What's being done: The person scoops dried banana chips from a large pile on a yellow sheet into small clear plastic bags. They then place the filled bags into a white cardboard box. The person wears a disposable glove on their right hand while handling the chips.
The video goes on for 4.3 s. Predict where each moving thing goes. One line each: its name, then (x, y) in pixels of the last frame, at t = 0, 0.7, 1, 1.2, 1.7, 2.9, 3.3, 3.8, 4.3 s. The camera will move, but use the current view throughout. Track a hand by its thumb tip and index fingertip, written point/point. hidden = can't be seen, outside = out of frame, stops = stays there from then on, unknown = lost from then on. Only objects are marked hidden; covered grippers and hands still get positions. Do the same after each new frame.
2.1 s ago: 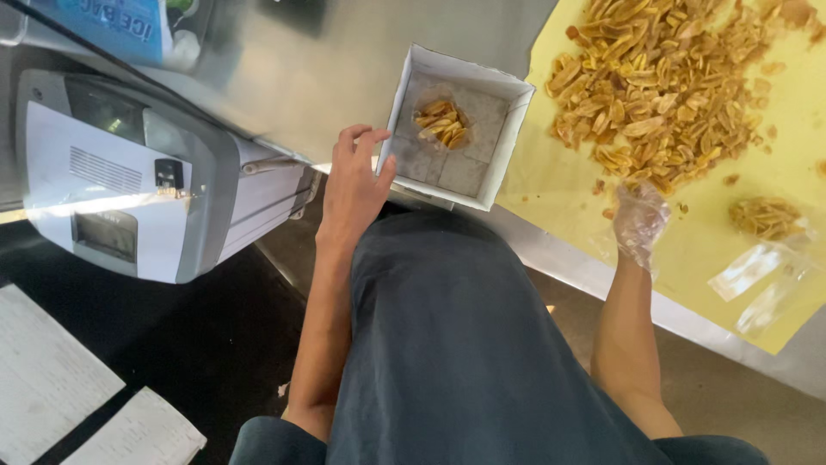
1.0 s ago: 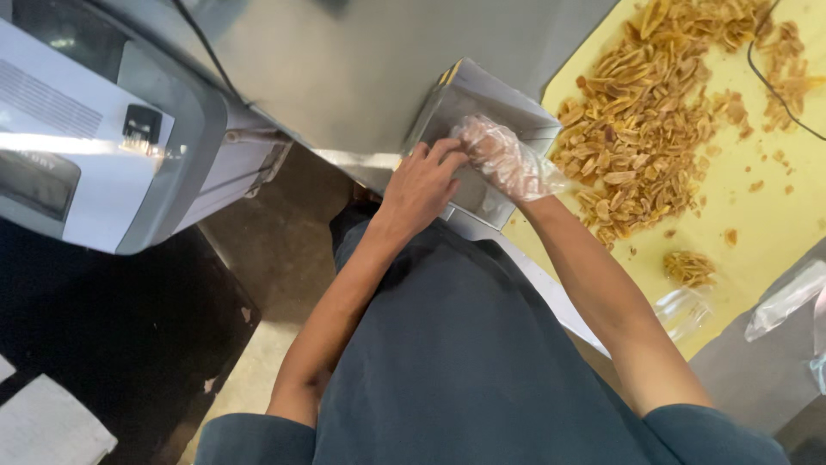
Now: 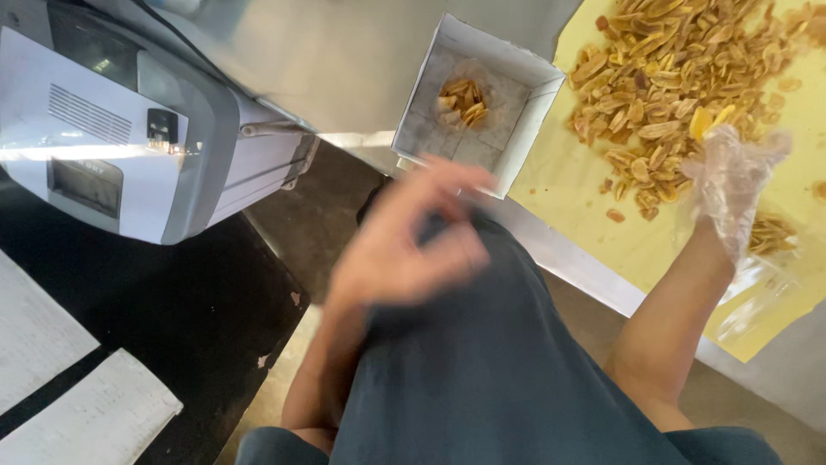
clear bag of banana chips: (462, 102) (462, 102) (462, 102) (511, 104) (603, 108) hidden hidden hidden hidden
clear bag of banana chips: (770, 235) (770, 235) (770, 235) (770, 235) (770, 235) (750, 266) (631, 106) (492, 127) (492, 127)
left hand: (462, 248)/(472, 194) outside outside (541, 177)/(575, 137) (553, 74)/(572, 66) (358, 137)/(357, 125) (383, 120)/(379, 108) (370, 158)/(366, 146) (360, 164)/(354, 153)
right hand: (712, 134)/(755, 121) (646, 146)/(685, 125) (639, 151)/(678, 132) (651, 181)/(689, 167) (667, 294)/(695, 300) (759, 265)/(779, 266) (660, 187)/(652, 186) (569, 180)/(572, 172) (625, 166)/(673, 155)

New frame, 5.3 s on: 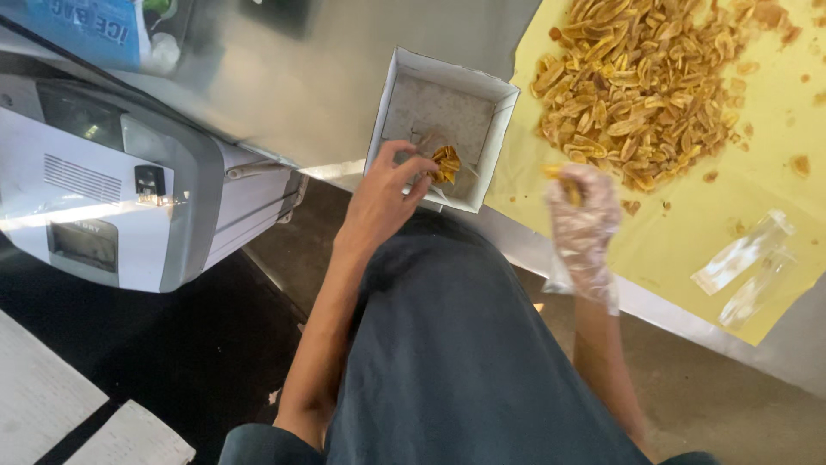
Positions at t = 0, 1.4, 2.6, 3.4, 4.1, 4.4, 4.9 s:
left hand: (428, 180)/(431, 166) (305, 237)/(299, 226) (327, 209)/(322, 196) (344, 197)/(340, 182) (339, 196)/(334, 179) (370, 185)/(369, 169) (451, 180)/(462, 170)
right hand: (556, 184)/(565, 175) (549, 169)/(556, 163) (572, 207)/(585, 198) (492, 204)/(501, 163) (583, 222)/(588, 217) (561, 221)/(565, 221) (609, 192)/(632, 187)

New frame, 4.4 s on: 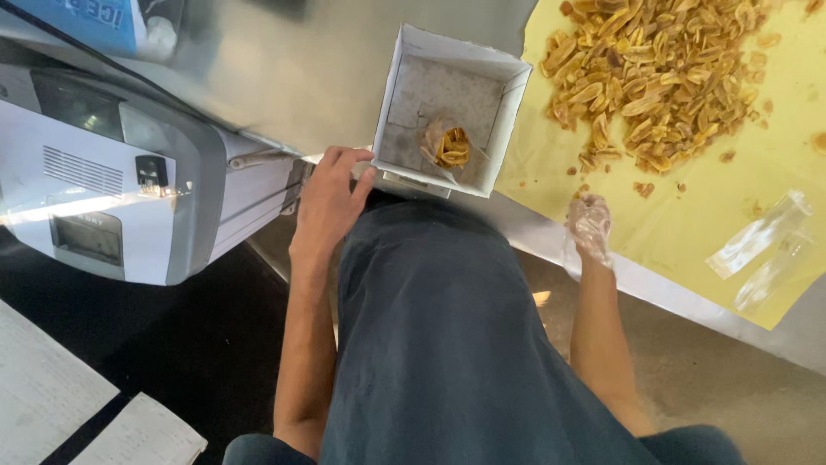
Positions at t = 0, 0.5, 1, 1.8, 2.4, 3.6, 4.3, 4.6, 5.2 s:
clear bag of banana chips: (447, 145) (459, 138) outside hidden hidden hidden hidden hidden hidden
small clear plastic bag: (758, 235) (758, 235) (758, 235) (758, 235) (758, 235) (714, 190) (761, 302) (768, 314) (748, 324)
small clear plastic bag: (770, 271) (770, 271) (770, 271) (770, 271) (726, 221) (728, 264) stops
left hand: (372, 173)/(369, 157) (455, 161)/(466, 149) outside outside (645, 257)/(650, 246) (707, 209)/(725, 193) (683, 255)/(682, 253) (698, 276)/(695, 279) (716, 265)/(711, 263)
right hand: (574, 196)/(578, 195) (622, 160)/(648, 153) (562, 254)/(581, 253) (554, 261)/(570, 266) (666, 227)/(695, 237) (677, 331)/(684, 334) (722, 287)/(714, 286) (729, 309)/(722, 315) (692, 332)/(688, 315)

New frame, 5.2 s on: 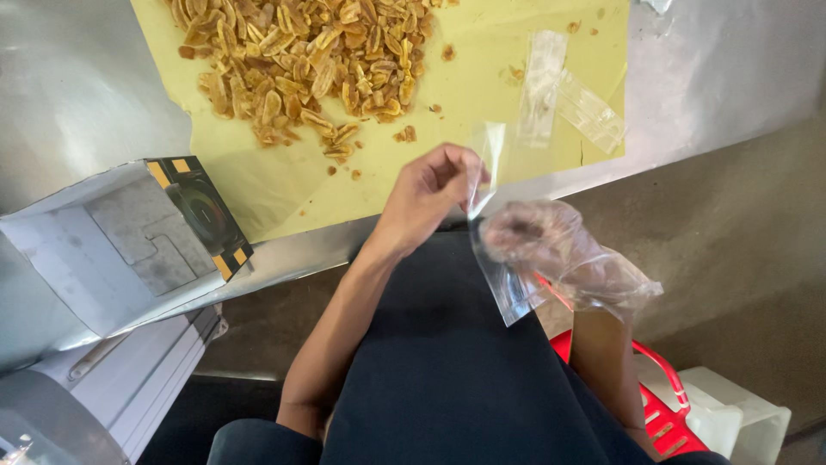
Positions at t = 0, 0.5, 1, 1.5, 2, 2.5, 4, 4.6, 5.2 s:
small clear plastic bag: (497, 226) (484, 200) (497, 168) (511, 177) (515, 148) (452, 122) (318, 174) (265, 57) (310, 37)
handful of banana chips: hidden hidden hidden hidden hidden hidden hidden (364, 61) (307, 7)
left hand: (474, 175)/(476, 173) (483, 174)/(468, 156) (473, 174)/(475, 164) (473, 185)/(487, 129) (496, 191)/(517, 131) (499, 195)/(522, 136) (311, 214)/(310, 183) (266, 88)/(240, 41) (319, 73)/(289, 3)
right hand: (494, 251)/(491, 234) (484, 207)/(491, 177) (502, 200)/(506, 185) (524, 213)/(535, 185) (517, 196)/(529, 151) (509, 158)/(508, 124) (376, 149)/(409, 67) (362, 80)/(362, 56) (296, 40)/outside

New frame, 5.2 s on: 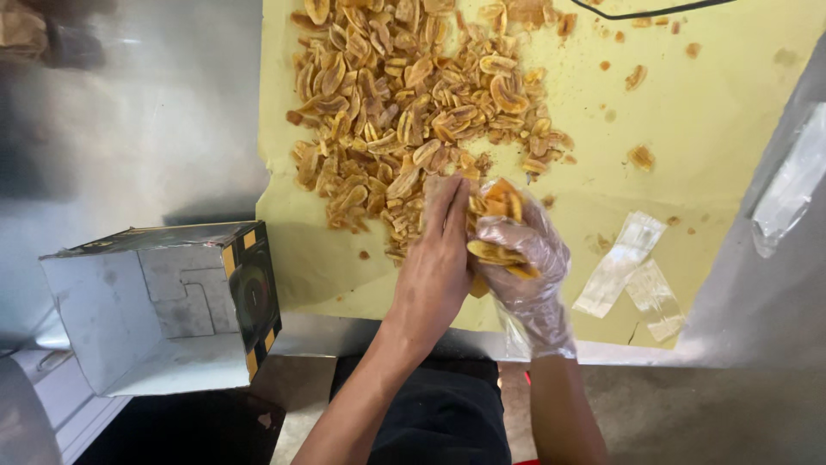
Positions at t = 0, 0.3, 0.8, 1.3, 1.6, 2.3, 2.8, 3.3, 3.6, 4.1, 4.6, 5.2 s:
small clear plastic bag: (467, 226) (460, 214) (407, 198) (429, 192) (454, 196) (408, 203) (305, 322) (331, 358) (398, 338) stops
small clear plastic bag: (654, 300) (654, 300) (654, 300) (654, 300) (654, 300) (654, 300) (654, 300) (654, 300) (654, 300) (654, 300) (661, 320) (648, 309)
small clear plastic bag: (618, 265) (618, 265) (618, 265) (618, 265) (618, 265) (618, 265) (618, 265) (618, 265) (618, 265) (638, 273) (636, 281) (620, 273)
handful of banana chips: hidden hidden hidden (505, 131) (547, 190) hidden hidden hidden hidden hidden hidden hidden
left hand: (457, 258)/(458, 183) (446, 247)/(441, 173) (393, 247)/(372, 183) (413, 228)/(393, 155) (453, 232)/(442, 156) (395, 227)/(372, 162) (310, 379)/(257, 329) (318, 385)/(305, 355) (372, 391)/(348, 365) (473, 410)/(469, 395) (609, 331)/(599, 308) (565, 289)/(574, 276)
right hand: (462, 242)/(485, 220) (474, 253)/(481, 224) (368, 140)/(399, 54) (480, 133)/(499, 118) (534, 179)/(580, 178) (516, 213)/(515, 182) (552, 268)/(560, 236) (607, 328)/(617, 301) (630, 320)/(651, 301) (607, 300)/(642, 284) (626, 324)/(642, 314) (648, 344)/(665, 335)

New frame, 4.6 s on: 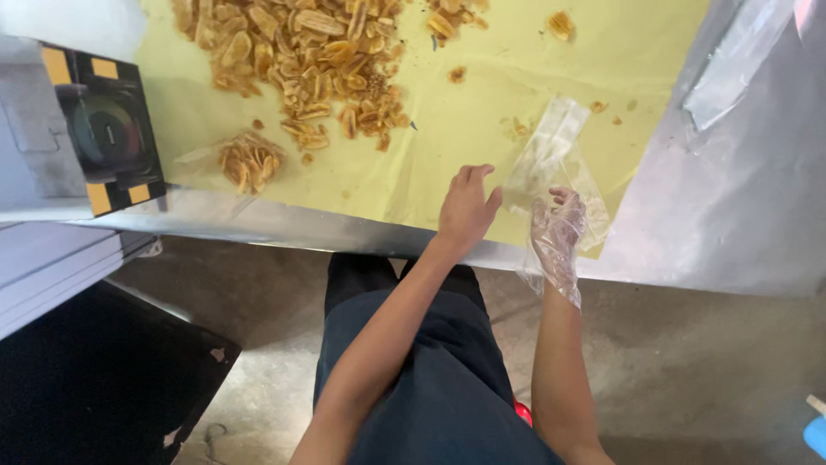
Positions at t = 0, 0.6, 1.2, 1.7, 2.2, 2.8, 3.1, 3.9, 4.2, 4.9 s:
small clear plastic bag: (583, 207) (559, 197) (535, 163) (537, 187) (525, 195) (523, 194) (521, 161) (522, 203) (570, 189) (540, 212)
small clear plastic bag: (547, 151) (529, 144) (530, 133) stops
left hand: (502, 191)/(491, 164) (480, 173)/(488, 156) (503, 187)/(524, 168) (535, 180)/(548, 169) (531, 187)/(551, 172) (540, 182)/(560, 174) (542, 177)/(545, 172) (549, 188)/(558, 181) (575, 214)/(573, 197) (546, 229)/(553, 229)
right hand: (538, 203)/(556, 191) (560, 223)/(581, 215) (540, 207)/(566, 189) (587, 228)/(603, 223) (589, 239)/(605, 235) (580, 242)/(593, 237) (582, 239)/(596, 233) (580, 250)/(589, 245) (599, 243)/(580, 239) (582, 242)/(584, 243)

